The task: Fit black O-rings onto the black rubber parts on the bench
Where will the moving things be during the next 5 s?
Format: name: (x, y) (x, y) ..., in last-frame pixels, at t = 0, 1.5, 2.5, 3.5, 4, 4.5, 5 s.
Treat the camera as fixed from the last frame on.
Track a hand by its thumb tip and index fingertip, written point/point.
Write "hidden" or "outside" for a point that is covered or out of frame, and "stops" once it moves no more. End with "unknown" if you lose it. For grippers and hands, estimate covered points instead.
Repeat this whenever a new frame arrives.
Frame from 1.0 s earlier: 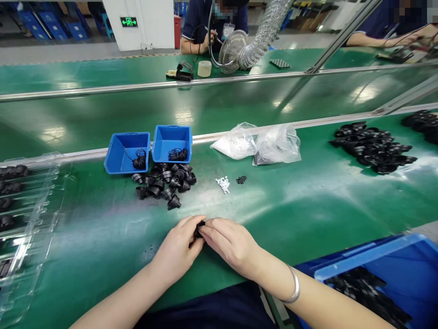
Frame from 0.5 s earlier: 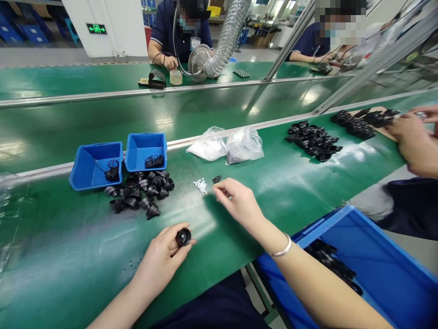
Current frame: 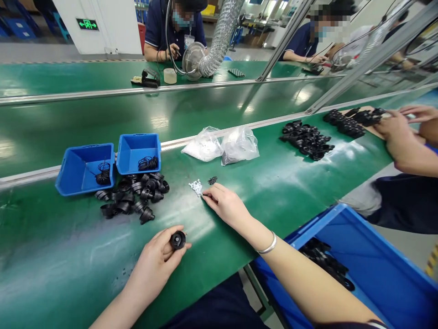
black rubber part: (178, 240) (179, 241) (181, 241) (181, 236) (181, 237) (179, 239) (216, 203)
left hand: (183, 246)/(184, 231) (183, 247)/(186, 231) (183, 248)/(185, 232) (180, 251)/(184, 233) (184, 252)/(184, 231) (178, 240)/(186, 232) (171, 234)/(166, 211)
right hand: (205, 197)/(203, 198) (218, 189)/(216, 190) (216, 191)/(217, 195) (185, 246)/(173, 240) (189, 244)/(174, 236) (189, 246)/(177, 222) (215, 211)/(215, 200)

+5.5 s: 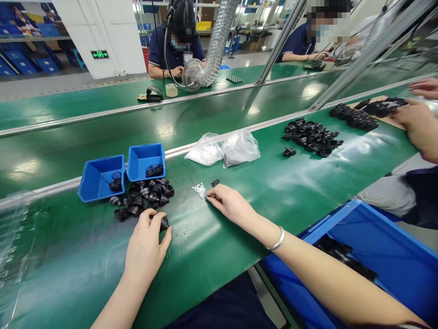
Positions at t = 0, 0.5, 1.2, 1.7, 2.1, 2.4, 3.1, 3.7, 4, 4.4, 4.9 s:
black rubber part: (164, 223) (174, 229) (179, 241) (180, 241) (180, 238) (182, 238) (183, 239) (185, 239) (183, 237) stops
left hand: (167, 226)/(164, 216) (178, 233)/(177, 230) (192, 243)/(187, 236) (189, 246)/(188, 235) (186, 246)/(189, 226) (183, 247)/(187, 227) (184, 248)/(188, 227) (189, 243)/(193, 230) (191, 241)/(192, 229) (190, 244)/(192, 229) (188, 244)/(188, 228)
right hand: (212, 196)/(211, 198) (208, 198)/(209, 201) (211, 198)/(210, 199) (209, 195)/(210, 199) (187, 241)/(183, 241) (188, 241)/(183, 240) (186, 243)/(182, 243) (216, 192)/(214, 192) (209, 201)/(210, 204) (186, 235)/(183, 238) (193, 247)/(181, 238)

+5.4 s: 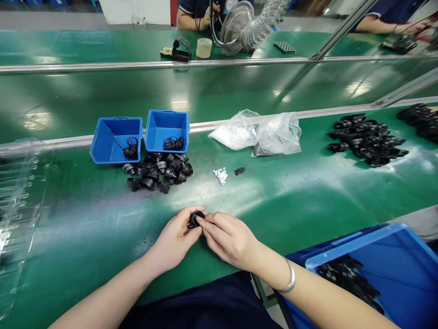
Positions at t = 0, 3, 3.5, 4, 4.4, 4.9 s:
clear plastic bag of black O-rings: (277, 135) (277, 135) (277, 135) (277, 135) (284, 154) (310, 133)
heap of black rubber parts: (158, 172) (158, 172) (158, 174) (162, 184) (163, 190) (157, 197)
left hand: (203, 227)/(205, 210) (243, 230)/(251, 218) (187, 198)/(187, 173) (153, 192)/(144, 169) (155, 187)/(153, 164) (140, 178)/(139, 158)
right hand: (207, 233)/(196, 219) (359, 122)/(356, 113) (233, 169)/(227, 154) (165, 173)/(165, 163) (251, 163)/(252, 148) (255, 159)/(255, 142)

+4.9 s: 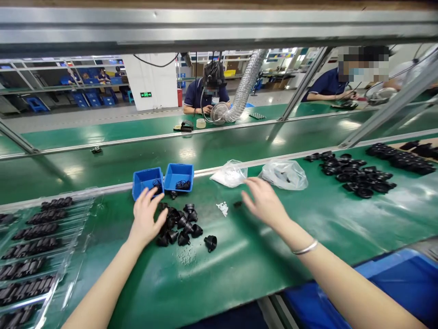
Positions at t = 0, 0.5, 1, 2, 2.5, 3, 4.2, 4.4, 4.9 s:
black rubber part: (211, 243) (211, 243) (211, 243) (226, 226) (223, 227) (224, 233) (223, 232) (222, 232) (226, 237)
left hand: (165, 210)/(165, 196) (162, 196)/(163, 187) (163, 199)/(163, 187) (223, 219)/(231, 219) (219, 220)/(228, 221) (220, 227)/(231, 228) (220, 242)/(225, 225) (222, 242)/(226, 227) (231, 241)/(230, 229)
right hand: (243, 194)/(240, 182) (171, 203)/(171, 191) (174, 211)/(169, 206) (229, 215)/(229, 219) (229, 214)/(228, 218) (229, 215)/(227, 217) (227, 237)/(221, 237) (229, 237)/(220, 236) (239, 206)/(237, 208)

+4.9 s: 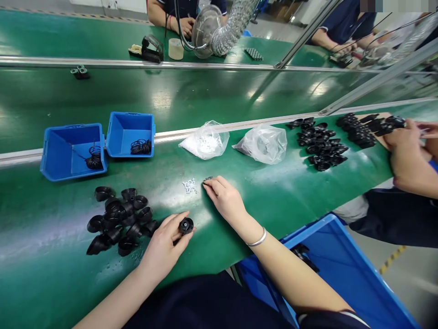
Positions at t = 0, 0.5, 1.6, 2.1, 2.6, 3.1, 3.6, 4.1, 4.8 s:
black rubber part: (185, 226) (186, 225) (186, 222) (189, 224) (189, 224) (190, 232) (253, 174) (296, 174) (296, 174)
black rubber part: (155, 226) (155, 226) (155, 226) (155, 226) (155, 226) (155, 226) (161, 228) (167, 230) (181, 226)
left hand: (190, 231)/(192, 215) (189, 230)/(192, 214) (186, 232)/(189, 213) (184, 233)/(188, 213) (182, 234)/(188, 213) (184, 231)/(191, 216) (167, 233)/(167, 217) (172, 236)/(175, 221) (180, 217)/(189, 214)
right hand: (207, 185)/(204, 185) (206, 184)/(202, 184) (189, 224)/(184, 225) (193, 232)/(183, 225) (193, 240)/(179, 224) (191, 240)/(181, 221) (247, 184)/(258, 174) (198, 193)/(199, 195) (200, 193)/(198, 196)

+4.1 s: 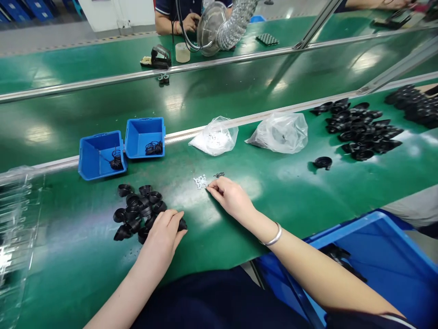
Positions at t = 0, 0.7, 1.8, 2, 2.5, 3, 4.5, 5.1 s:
black rubber part: (181, 224) (192, 220) (191, 220) (191, 219) (192, 221) (192, 220) (195, 217) (194, 217)
left hand: (185, 228)/(187, 215) (190, 209)/(199, 208) (187, 226)/(193, 209) (185, 226)/(193, 208) (186, 225)/(193, 207) (193, 224)/(194, 207) (187, 225)/(191, 204) (188, 226)/(192, 206)
right hand: (209, 189)/(210, 191) (210, 188)/(209, 191) (193, 223)/(189, 221) (193, 226)/(188, 221) (192, 226)/(187, 221) (216, 186)/(214, 184) (199, 231)/(185, 219) (199, 232)/(183, 218)

